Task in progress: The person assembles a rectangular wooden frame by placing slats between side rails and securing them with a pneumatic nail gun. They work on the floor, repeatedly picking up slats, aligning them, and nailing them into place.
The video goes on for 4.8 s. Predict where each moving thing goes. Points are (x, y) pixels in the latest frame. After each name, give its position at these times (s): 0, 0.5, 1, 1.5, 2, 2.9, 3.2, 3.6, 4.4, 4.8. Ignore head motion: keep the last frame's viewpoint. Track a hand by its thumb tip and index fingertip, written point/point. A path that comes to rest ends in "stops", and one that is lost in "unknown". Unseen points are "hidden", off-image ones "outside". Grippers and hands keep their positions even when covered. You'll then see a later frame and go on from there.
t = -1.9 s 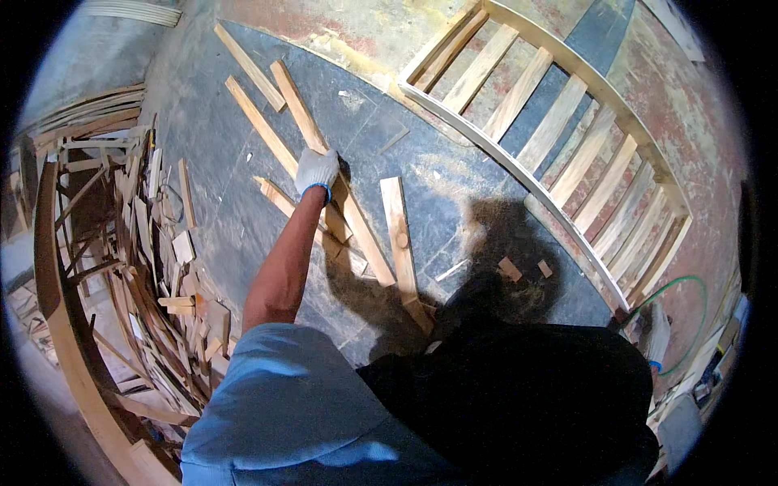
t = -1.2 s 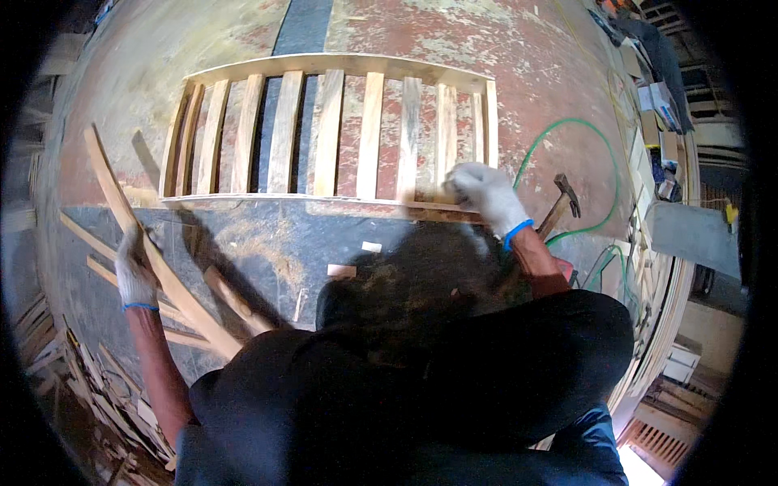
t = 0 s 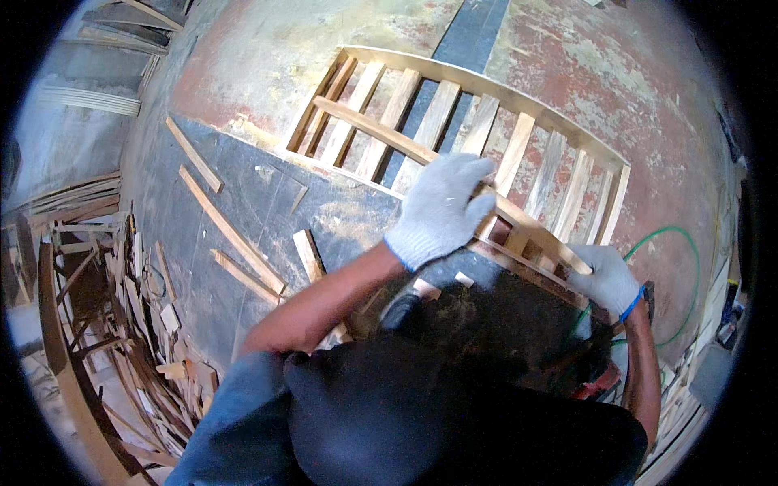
long wooden slat: (456, 173) (471, 153) (473, 131) (483, 113) (475, 144) (475, 152) (477, 154) (482, 139) (471, 153) (470, 155)
slatted wooden frame: (468, 152) (468, 152) (459, 160) (458, 160) (459, 162) (461, 166) (461, 162) (461, 158) (453, 167) (454, 165)
left hand: (485, 196)/(479, 165) (512, 185)/(497, 170) (512, 150)/(502, 132) (512, 132)/(500, 116) (504, 161)/(503, 144) (580, 227)/(581, 225) (575, 236)/(578, 233) (579, 215)/(582, 207) (547, 201)/(538, 186) (543, 199)/(535, 180)
right hand: (572, 275)/(563, 254) (600, 232)/(611, 208) (583, 254)/(593, 248) (581, 255)/(591, 244) (579, 255)/(600, 248) (585, 258)/(598, 245) (584, 256)/(596, 242) (583, 253)/(596, 241) (578, 257)/(590, 246) (577, 259)/(586, 243)

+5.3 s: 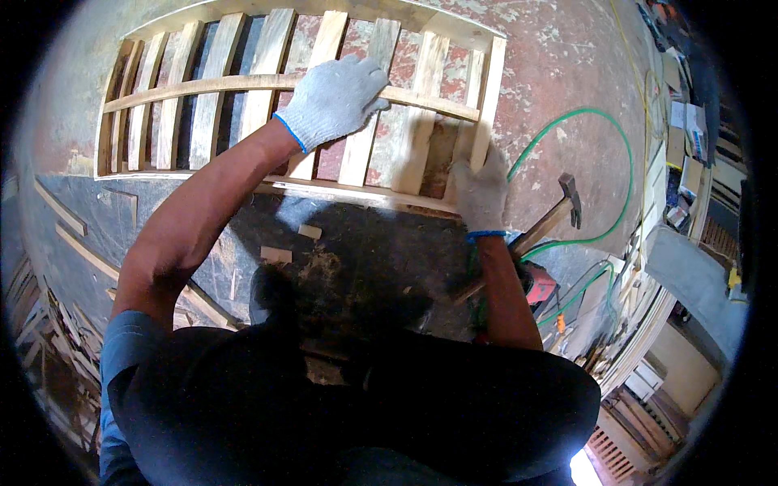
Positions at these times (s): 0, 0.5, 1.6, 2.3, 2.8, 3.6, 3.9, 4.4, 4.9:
long wooden slat: (274, 81) hidden (286, 82) (293, 84) (283, 89) stops
red pneumatic nail gun: (535, 287) (535, 287) (535, 287) (545, 311) (576, 222) (581, 189) (584, 186) (591, 189) (586, 183)
right hand: (465, 156)/(478, 141) (464, 152)/(477, 141) (508, 305)/(530, 298) (524, 320)/(548, 318) (556, 242)/(544, 248) (555, 219)/(529, 205) (562, 214)/(532, 199) (565, 212)/(555, 228) (567, 211)/(562, 232)

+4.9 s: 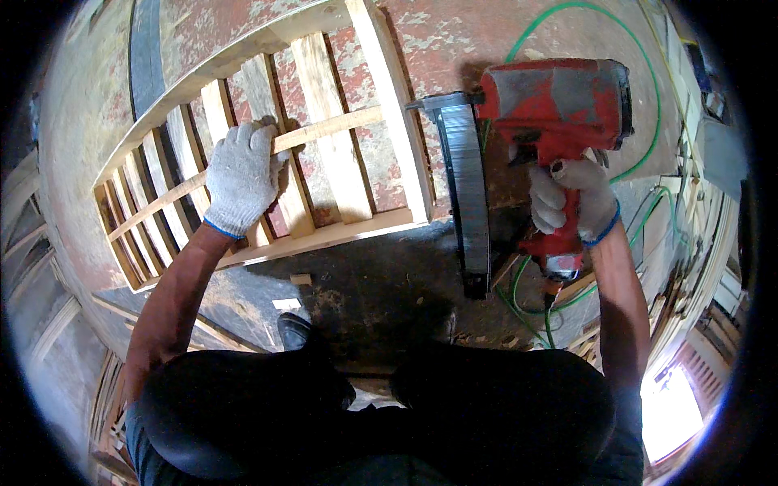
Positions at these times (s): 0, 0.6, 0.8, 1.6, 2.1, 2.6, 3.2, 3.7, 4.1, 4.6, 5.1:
long wooden slat: (219, 173) (212, 177) (219, 170) (195, 178) (192, 148) (237, 152) (176, 180) (137, 195) (148, 193) (168, 193) (189, 174)
slatted wooden frame: (236, 158) (236, 158) (236, 158) (236, 158) (228, 137) (259, 144) (196, 192) (149, 203) (156, 203) (168, 209) (189, 187)
red pneumatic nail gun: (543, 146) (536, 135) (539, 162) (550, 166) stops
left hand: (276, 156)/(270, 128) (271, 162)/(263, 135) (282, 154)/(275, 124) (160, 168)/(151, 166) (154, 252)/(157, 259) (145, 177)/(132, 163) (159, 239)/(166, 246) (192, 269)/(181, 246) (197, 255)/(199, 239) (217, 247)/(215, 235) (127, 261)/(129, 268)
right hand: (562, 172)/(566, 199) (552, 148)/(535, 161) (558, 168)/(521, 157) (425, 249)/(413, 235) (406, 134)/(397, 131) (350, 173)/(343, 185) (226, 135)/(232, 149) (355, 195)/(355, 193) (328, 196)/(335, 196) (368, 123)/(395, 110) (385, 106)/(411, 102)

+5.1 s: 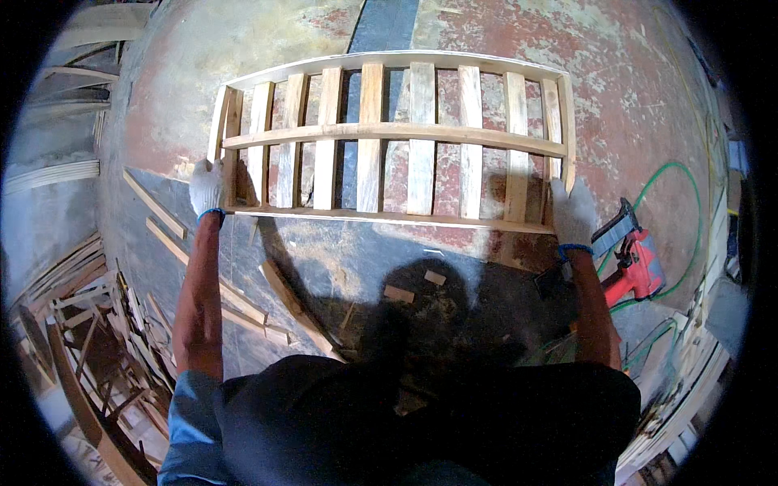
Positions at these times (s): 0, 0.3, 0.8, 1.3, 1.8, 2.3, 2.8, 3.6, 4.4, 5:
long wooden slat: (391, 131) (407, 127) (406, 133) (412, 147) (410, 151) (443, 143) (432, 138) (438, 136) (425, 137) (428, 133)
slatted wooden frame: (391, 142) (404, 138) (402, 129) (415, 140) (419, 143) (459, 128) (470, 128) (471, 128) (465, 132) (473, 133)
left hand: (219, 160)/(212, 169) (229, 138)/(220, 144) (224, 145)/(219, 142) (221, 150)/(215, 150) (221, 143)/(213, 153) (313, 98)/(297, 80) (499, 159)/(504, 144) (516, 159)/(512, 144) (521, 126)/(510, 123) (522, 126)/(511, 122)
right hand: (555, 186)/(566, 192) (571, 195)/(576, 193) (573, 196)/(575, 199) (563, 199)/(572, 198) (551, 186)/(560, 199) (552, 188)/(562, 200) (548, 185)/(558, 193) (549, 188)/(560, 196) (605, 244)/(615, 246) (636, 267)/(624, 265)

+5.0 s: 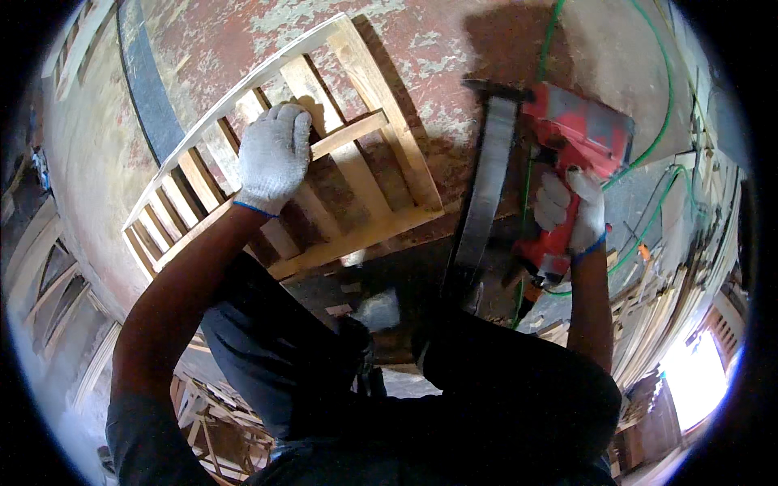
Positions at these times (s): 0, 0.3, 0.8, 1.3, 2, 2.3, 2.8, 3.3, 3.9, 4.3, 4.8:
long wooden slat: (249, 191) (250, 189) (251, 189) (250, 188) (252, 188) (246, 193) (244, 195) (218, 213) (217, 212) (206, 213) (190, 214)
slatted wooden frame: (267, 176) (267, 176) (267, 176) (267, 176) (267, 176) (267, 176) (249, 195) (219, 228) (223, 229) (171, 328) (193, 220)
red pneumatic nail gun: (557, 164) (527, 143) (526, 134) (525, 132) (521, 120) (517, 125) (518, 125) (431, 244) stops
left hand: (306, 117)/(301, 115) (304, 116)/(299, 115) (303, 116)/(298, 116) (304, 116)/(298, 116) (305, 117)/(299, 114) (302, 118)/(298, 116) (313, 111)/(307, 113) (253, 183)/(260, 174) (234, 294)/(246, 272) (168, 370)/(163, 337) (166, 286)/(158, 276)
right hand: (574, 166)/(555, 170) (548, 151)/(546, 178) (547, 146)/(552, 178) (545, 134)/(536, 158) (543, 132)/(514, 141) (535, 129)/(510, 148) (535, 146)/(540, 127) (379, 241)/(364, 220) (366, 268)/(375, 254) (297, 324)/(312, 292) (328, 168)/(330, 124)

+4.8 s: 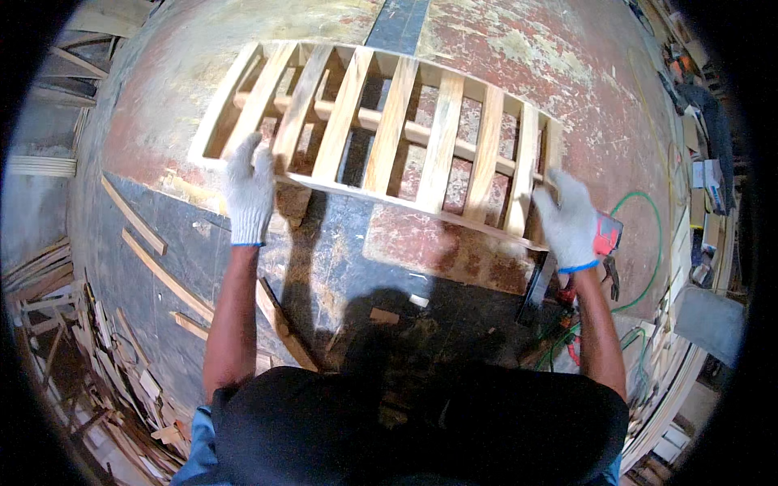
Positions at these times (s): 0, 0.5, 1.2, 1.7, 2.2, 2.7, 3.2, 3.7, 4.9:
long wooden slat: (405, 128) (404, 123) (378, 148) stops
slatted wooden frame: (389, 134) (398, 130) (379, 153) (380, 155) (382, 151) (384, 160) stops
red pneumatic nail gun: (593, 249) (593, 249) (593, 249) (593, 249) (593, 249) (586, 245) (606, 242) (603, 220) (580, 199)
left hand: (269, 147)/(264, 134) (325, 168)/(317, 158) (333, 215)/(323, 199) (325, 222)/(318, 200) (433, 173)/(440, 145) (470, 155)/(477, 136) (467, 154)/(474, 136) (470, 154)/(475, 142) (471, 153)/(473, 147)
right hand: (540, 190)/(550, 174) (500, 234)/(512, 223) (514, 221)/(523, 224) (528, 215)/(538, 204) (529, 213)/(540, 203) (581, 258)/(592, 262) (613, 242)/(606, 254) (605, 226)/(604, 247) (579, 211)/(581, 234)

